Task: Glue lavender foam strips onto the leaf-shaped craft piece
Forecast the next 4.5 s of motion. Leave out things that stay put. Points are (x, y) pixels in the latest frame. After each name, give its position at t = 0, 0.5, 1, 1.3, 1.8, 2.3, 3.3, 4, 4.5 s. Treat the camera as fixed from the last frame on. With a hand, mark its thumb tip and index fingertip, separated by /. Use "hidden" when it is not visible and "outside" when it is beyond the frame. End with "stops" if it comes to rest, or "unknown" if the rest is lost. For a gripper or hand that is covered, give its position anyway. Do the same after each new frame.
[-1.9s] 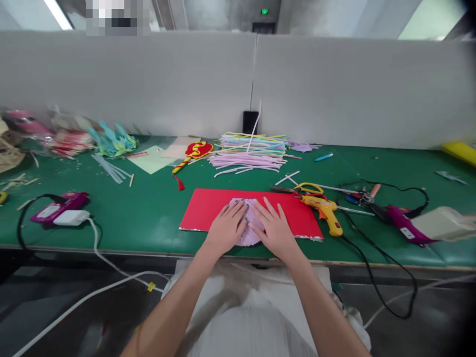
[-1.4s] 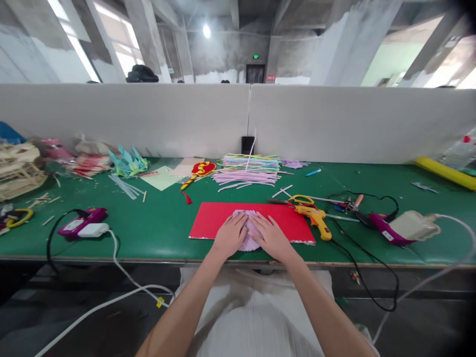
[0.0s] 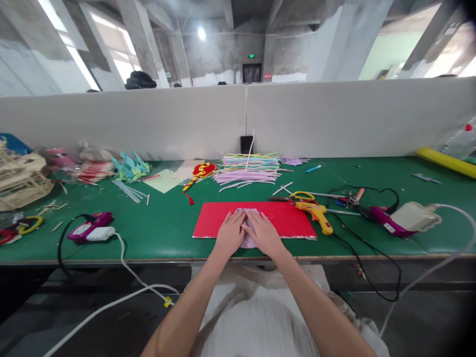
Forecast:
lavender leaf-shaped craft piece: (248, 228) (248, 228) (247, 228) (249, 228) (248, 231) (247, 233) (241, 223) (242, 229) (243, 209)
left hand: (242, 225)/(246, 214) (228, 216)/(230, 211) (236, 220)/(237, 213) (235, 218)/(234, 208) (237, 219)/(237, 217) (236, 217)/(236, 218) (224, 214)/(226, 215) (228, 214)/(229, 214) (236, 217)/(231, 212)
right hand: (243, 226)/(244, 212) (257, 217)/(255, 209) (258, 218)/(255, 212) (259, 209)/(258, 205) (251, 212)/(254, 216) (249, 215)/(252, 217) (253, 211)/(249, 210) (250, 216)/(251, 217) (256, 209)/(256, 204)

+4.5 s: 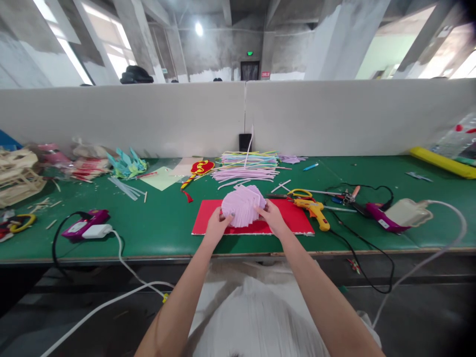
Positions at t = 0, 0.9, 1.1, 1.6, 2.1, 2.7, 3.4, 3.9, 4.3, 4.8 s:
thin lavender strip: (281, 185) (281, 185) (281, 185) (281, 185) (281, 185) (274, 191) (266, 188) (268, 216) (267, 216) (265, 222)
left hand: (235, 215)/(230, 210) (237, 218)/(234, 208) (233, 216)/(229, 203) (244, 226)/(244, 211) unknown
right hand: (255, 207)/(255, 202) (251, 212)/(251, 204) (257, 203)/(252, 206) (263, 201)/(264, 204) (267, 202)/(263, 203) (269, 190)/(270, 184) (273, 184)/(273, 184) (277, 202)/(277, 208) (276, 202)/(277, 208) (269, 207)/(270, 211)

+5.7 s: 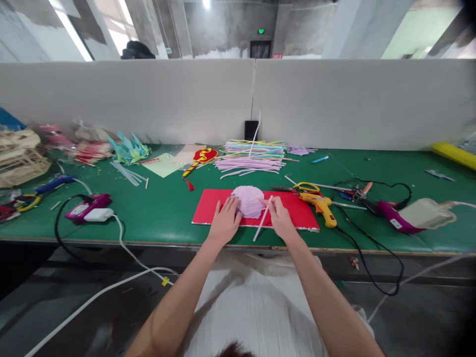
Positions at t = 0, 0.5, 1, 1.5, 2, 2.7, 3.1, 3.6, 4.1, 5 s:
thin lavender strip: (263, 218) (260, 221) (262, 220) (259, 204) (258, 203) (258, 204) (256, 202) (254, 204) (251, 209) (250, 203)
left hand: (239, 213)/(239, 200) (227, 210)/(229, 196) (232, 212)/(235, 201) (231, 207)/(233, 199) (228, 212)/(232, 199) (232, 213)/(231, 201) (234, 205)/(234, 194) (247, 209)/(247, 209) (249, 212)/(249, 213) (239, 199)/(238, 194)
right hand: (269, 203)/(268, 207) (264, 206)/(264, 210) (266, 202)/(268, 207) (267, 203)/(269, 205) (275, 200)/(278, 203) (272, 207)/(275, 211) (268, 199)/(269, 203) (262, 205)/(263, 202) (256, 212)/(252, 212) (262, 205)/(258, 203)

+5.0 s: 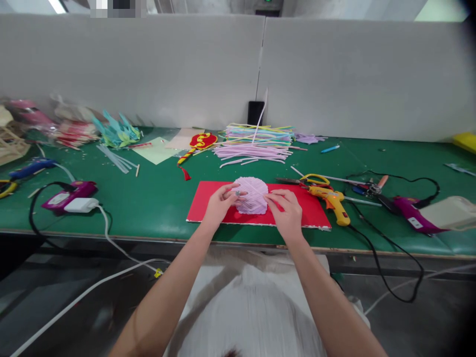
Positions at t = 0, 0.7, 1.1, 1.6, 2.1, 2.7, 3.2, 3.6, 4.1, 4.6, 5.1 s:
thin lavender strip: (254, 196) (255, 190) (252, 199) (258, 205) (259, 206) (259, 208) (260, 205) stops
left hand: (241, 191)/(240, 186) (243, 186)/(245, 190) (244, 189)/(248, 195) (257, 199)/(257, 209) (258, 201)/(257, 212) (257, 201)/(261, 210) (261, 200)/(258, 208) (257, 199)/(255, 210) stops
right hand: (268, 199)/(263, 196) (271, 190)/(269, 192) (266, 191)/(262, 196) (261, 195)/(258, 197) (260, 196)/(257, 194) (259, 198)/(258, 195) (263, 195)/(264, 193) stops

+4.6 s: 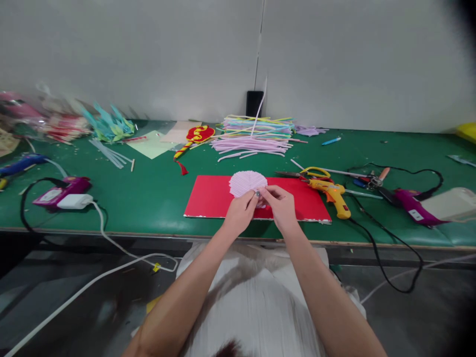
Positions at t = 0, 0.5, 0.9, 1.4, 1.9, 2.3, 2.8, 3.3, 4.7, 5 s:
left hand: (257, 195)/(257, 207) (258, 195)/(257, 207) (257, 195)/(257, 207) (258, 196)/(257, 208) (259, 197)/(256, 208) (265, 202)/(263, 187) stops
right hand: (261, 189)/(261, 190) (261, 189)/(261, 189) (262, 189)/(261, 189) (261, 189)/(262, 190) (262, 188)/(262, 191) (274, 182)/(274, 189) (270, 183)/(273, 193) stops

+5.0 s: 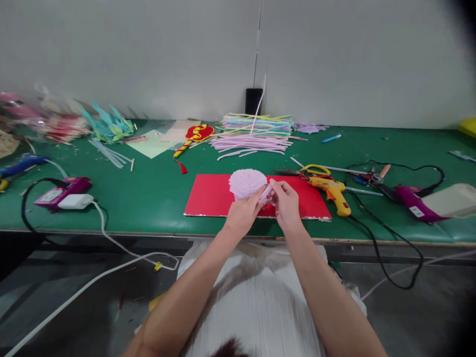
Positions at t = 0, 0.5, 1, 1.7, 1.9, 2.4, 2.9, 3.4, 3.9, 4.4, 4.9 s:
thin lavender strip: (265, 193) (265, 193) (265, 193) (261, 189) (261, 189) (260, 190) (259, 191) (255, 194) stops
left hand: (264, 201)/(264, 186) (264, 200)/(263, 187) (263, 200)/(263, 187) (255, 194)/(256, 198) (257, 195)/(257, 198) (257, 196)/(258, 199) (255, 193)/(255, 196) (249, 188)/(246, 190) stops
right hand: (271, 179)/(274, 191) (271, 180)/(274, 191) (272, 179)/(275, 191) (263, 184)/(264, 187) (263, 185)/(263, 188) (263, 184)/(264, 189) (262, 185)/(262, 190) (264, 184)/(264, 190) (261, 186)/(262, 189) (256, 190)/(256, 191) (257, 191)/(261, 195)

